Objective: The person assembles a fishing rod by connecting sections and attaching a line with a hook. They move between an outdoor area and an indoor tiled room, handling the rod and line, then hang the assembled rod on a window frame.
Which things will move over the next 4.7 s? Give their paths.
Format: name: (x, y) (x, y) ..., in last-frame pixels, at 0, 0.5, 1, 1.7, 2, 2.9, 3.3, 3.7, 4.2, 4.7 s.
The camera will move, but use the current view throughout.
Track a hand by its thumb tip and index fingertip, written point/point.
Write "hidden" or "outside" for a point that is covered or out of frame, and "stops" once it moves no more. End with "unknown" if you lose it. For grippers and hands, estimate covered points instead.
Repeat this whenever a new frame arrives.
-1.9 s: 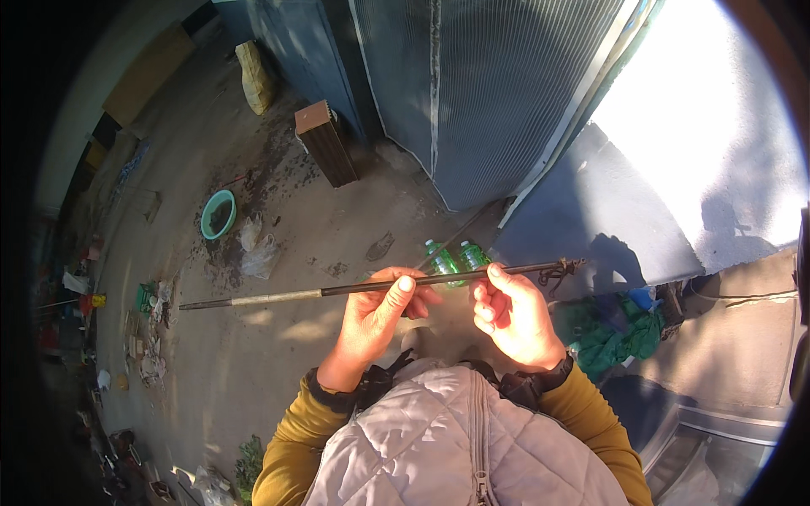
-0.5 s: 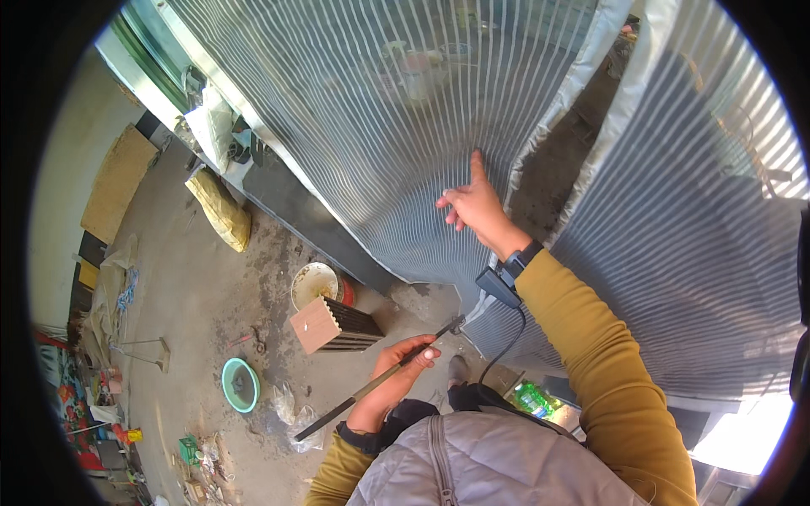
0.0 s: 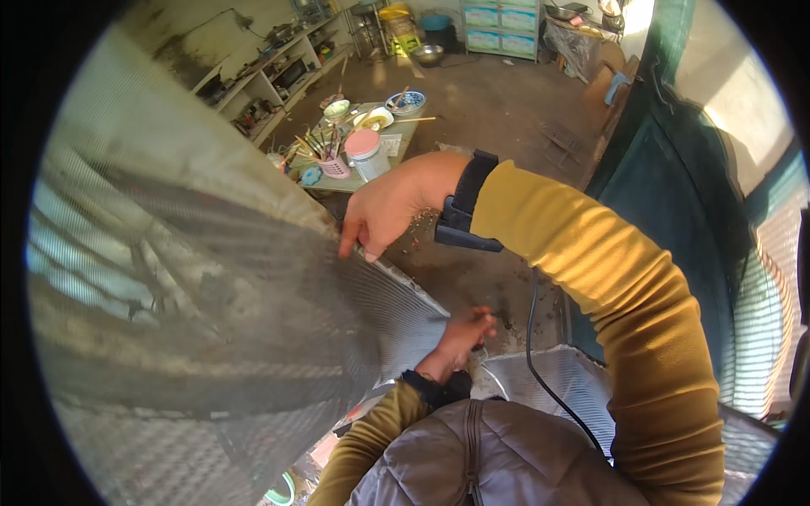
long dark rod with metal hooks: (465, 372) (411, 261) (364, 161) (325, 151) (328, 144) (334, 163) (336, 150) (340, 151) (348, 164) (339, 193)
striped mesh door curtain: (228, 316) (260, 455) outside stops
left hand: (488, 318)/(488, 310) (407, 201)/(400, 197) (349, 189)/(338, 187) (306, 170)/(294, 169) (265, 181)/(259, 177) (264, 195)/(262, 195) (265, 206)/(265, 209) (271, 206)/(271, 219) (259, 224)/(269, 232) (257, 191)/(270, 187)
right hand: (379, 262)/(347, 256) (410, 173)/(393, 167) (426, 118)/(417, 118) (363, 129)/(362, 126) (385, 124)/(382, 122) (394, 144)/(395, 147) (384, 117)/(374, 115) (383, 115)/(371, 113) (403, 128)/(396, 127) (406, 185)/(397, 186)

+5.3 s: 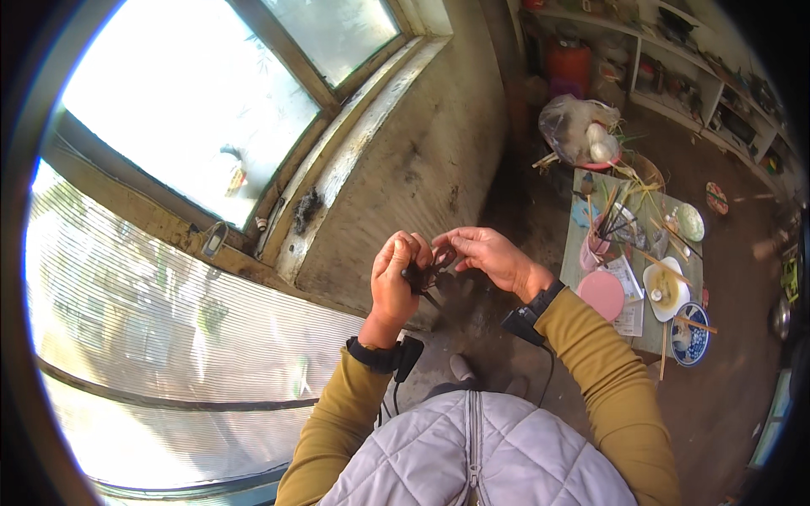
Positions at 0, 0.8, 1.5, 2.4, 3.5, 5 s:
long dark rod with metal hooks: (421, 286) (377, 179) (322, 45) (259, 30) (282, 61) (282, 61)
left hand: (399, 234)/(410, 259) (334, 164)/(354, 170) (289, 13)/(278, 7) outside (213, 280)/(207, 284) (246, 354)/(251, 356)
right hand: (454, 239)/(439, 243) (331, 115)/(345, 120) outside unknown

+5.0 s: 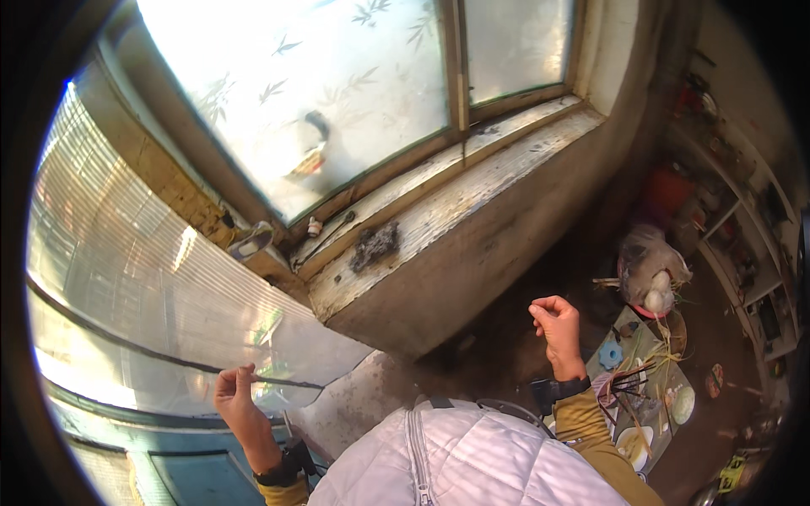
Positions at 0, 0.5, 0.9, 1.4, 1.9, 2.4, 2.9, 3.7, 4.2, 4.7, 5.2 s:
striped mesh door curtain: (152, 285) (152, 285) (152, 285) (152, 285) (152, 285) (152, 285) (152, 285) (152, 285) (152, 285) (157, 305) (191, 249)
gray steel wool scrubber: (375, 245) (375, 245) (366, 246) (260, 346) (350, 273) (332, 269) (317, 295) (330, 302) (421, 309) (396, 384) (235, 353)
left hand: (240, 366)/(245, 370) (244, 401)/(244, 393) (225, 415)/(226, 410) (220, 405)/(224, 403) (229, 422)/(233, 420) (229, 422)/(233, 421) (230, 431)/(235, 431) (234, 429)/(235, 431) (236, 416)/(239, 416) (191, 363)/(171, 348) (178, 283)/(174, 256)
right hand: (533, 307)/(534, 303) (481, 294)/(476, 276) (380, 244)/(373, 233) (277, 349)/(266, 343) (370, 280)/(361, 274) (343, 265)/(338, 261) (338, 291)/(327, 287) (355, 299)/(344, 298) (434, 312)/(430, 306) (410, 390)/(408, 383) (242, 357)/(234, 335)

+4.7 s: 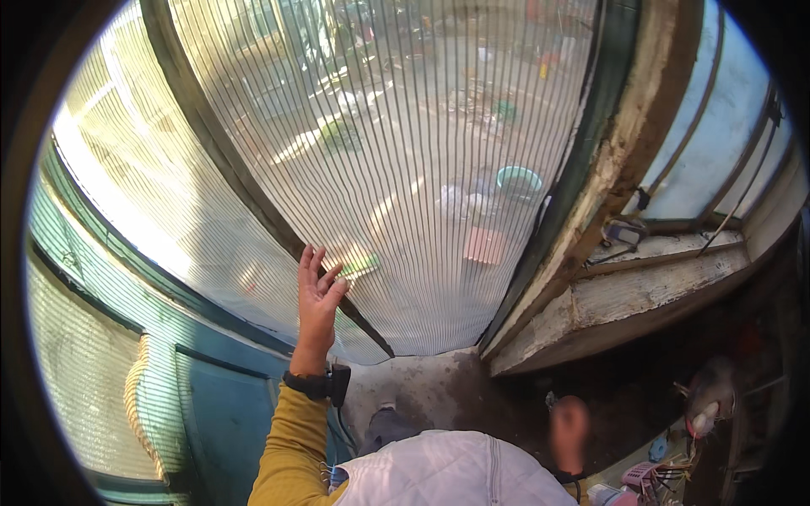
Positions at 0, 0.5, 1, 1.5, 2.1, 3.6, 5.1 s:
striped mesh door curtain: (354, 190) (416, 151) (564, 226) hidden hidden hidden (366, 267)
gray steel wool scrubber: (552, 402) (376, 293) (553, 187) (558, 187) hidden (441, 111) (296, 198)
left hand: (343, 283)/(312, 247) (376, 180)/(373, 147) (402, 134)/(415, 131) (370, 124)/(372, 129) (386, 106)/(388, 110) (322, 122)/(323, 123) (450, 161)/(460, 167)
right hand: (560, 413)/(561, 406) (381, 299)/(383, 271) (552, 186)/(573, 194) (564, 184)/(566, 187) (528, 161)/(526, 166) (445, 107)/(447, 109) (292, 199)/(288, 202)

